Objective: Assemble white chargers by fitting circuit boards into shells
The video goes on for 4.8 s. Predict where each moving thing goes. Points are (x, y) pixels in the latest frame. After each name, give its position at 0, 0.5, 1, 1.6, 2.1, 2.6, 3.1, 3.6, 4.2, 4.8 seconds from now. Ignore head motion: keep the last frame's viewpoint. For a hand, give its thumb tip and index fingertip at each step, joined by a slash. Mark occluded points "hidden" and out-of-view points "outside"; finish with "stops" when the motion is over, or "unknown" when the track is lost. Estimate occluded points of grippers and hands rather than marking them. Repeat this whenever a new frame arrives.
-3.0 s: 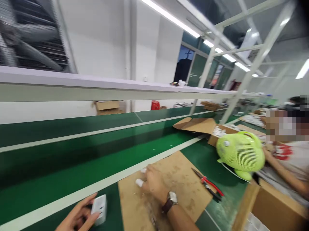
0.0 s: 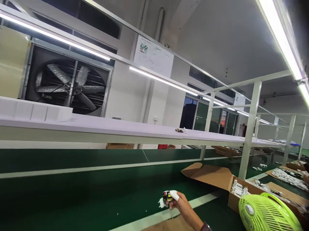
circuit board with white plug: (167, 198) outside outside outside outside outside outside outside outside outside
right hand: (170, 191)/(166, 199) outside outside outside outside outside outside outside outside outside

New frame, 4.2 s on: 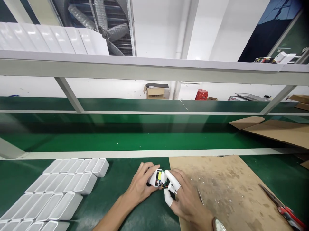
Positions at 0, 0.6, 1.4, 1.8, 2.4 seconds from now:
circuit board with white plug: (161, 178) (157, 172) (153, 174) (150, 173) (155, 169)
left hand: (160, 183)/(159, 166) (154, 180)/(156, 164) (154, 187)/(142, 160) (145, 172)/(143, 158) (153, 183)/(145, 161)
right hand: (172, 188)/(166, 172) (168, 185)/(161, 173) (165, 189)/(153, 181) (160, 188)/(152, 177) (157, 183)/(155, 175)

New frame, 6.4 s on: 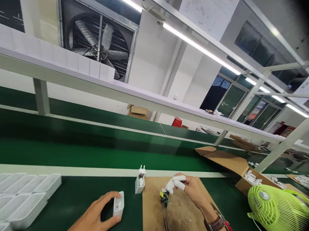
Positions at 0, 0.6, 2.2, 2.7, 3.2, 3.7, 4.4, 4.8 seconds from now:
white charger shell: (118, 205) (103, 206) (109, 211) (112, 212) (113, 212) stops
circuit board with white plug: (165, 196) (122, 224) (124, 210) (121, 214) (123, 213) (123, 211) stops
left hand: (115, 213)/(119, 197) (99, 218)/(108, 187) (106, 230)/(112, 190) (109, 221)/(116, 191) (110, 221)/(119, 193) (113, 221)/(120, 191) (114, 220)/(119, 190) (115, 220)/(120, 189)
right hand: (174, 181)/(173, 184) outside/(122, 210) (131, 223)/(133, 203) (128, 225)/(128, 201) (129, 226)/(129, 202) (131, 222)/(132, 194) stops

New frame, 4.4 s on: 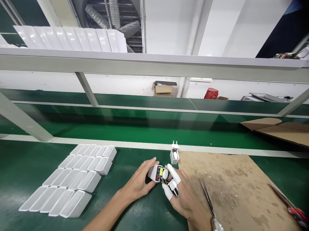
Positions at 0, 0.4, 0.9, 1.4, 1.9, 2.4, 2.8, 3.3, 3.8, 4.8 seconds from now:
white charger shell: (154, 173) (155, 173) (159, 175) (160, 175) (160, 175) (160, 175) (160, 175) (159, 175) (160, 181) (158, 176)
circuit board with white plug: (163, 174) (163, 174) (161, 179) (154, 173) (155, 172) (155, 177) (154, 173) (154, 172) (158, 169) (166, 162)
left hand: (156, 178)/(155, 158) (157, 179)/(156, 158) (156, 183)/(157, 161) (156, 180)/(151, 156) (155, 179)/(156, 163) (159, 192)/(150, 157) (153, 179)/(152, 158) (153, 179)/(152, 158) (162, 192)/(154, 164) (161, 196)/(152, 159)
right hand: (170, 183)/(168, 163) (170, 184)/(169, 163) (172, 181)/(166, 169) (166, 181)/(158, 172) (168, 183)/(159, 172) (169, 186)/(158, 177) (166, 182)/(159, 173) (162, 181)/(157, 176) (165, 175)/(157, 175) (163, 176)/(161, 169)

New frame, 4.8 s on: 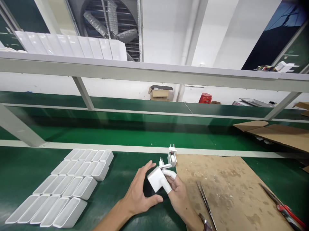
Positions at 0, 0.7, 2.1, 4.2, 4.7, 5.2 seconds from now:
white charger shell: (156, 180) (159, 181) (160, 177) (165, 161) stops
circuit board with white plug: (164, 165) (155, 179) hidden hidden hidden hidden
circuit board with white plug: (265, 142) (265, 142) (265, 142) (265, 142) (220, 137) (198, 163)
left hand: (160, 199)/(151, 162) (157, 202)/(147, 159) (157, 186)/(150, 163) unknown
right hand: (162, 179)/(160, 172) (164, 186)/(154, 178) (166, 175)/(158, 175) (213, 154)/(213, 144) (216, 136)/(218, 137) unknown

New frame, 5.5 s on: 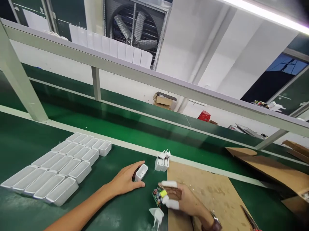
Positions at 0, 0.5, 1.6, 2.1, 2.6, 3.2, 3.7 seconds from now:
white charger shell: (141, 173) (139, 175) (146, 177) (146, 178) (147, 179) (149, 180) (150, 179)
circuit board with white plug: (160, 196) (154, 194) (162, 175) (161, 175) (161, 176) (164, 176) (151, 171)
left hand: (142, 184)/(144, 162) (141, 186)/(142, 162) (145, 182)/(149, 162) (145, 183)/(151, 163) (144, 183)/(150, 164) (147, 185)/(152, 165) (147, 183)/(148, 160)
right hand: (167, 202)/(162, 183) (164, 200)/(157, 183) (161, 188)/(164, 170) (161, 193)/(163, 172) (160, 194)/(162, 172) (158, 193)/(161, 171) (155, 189)/(150, 175)

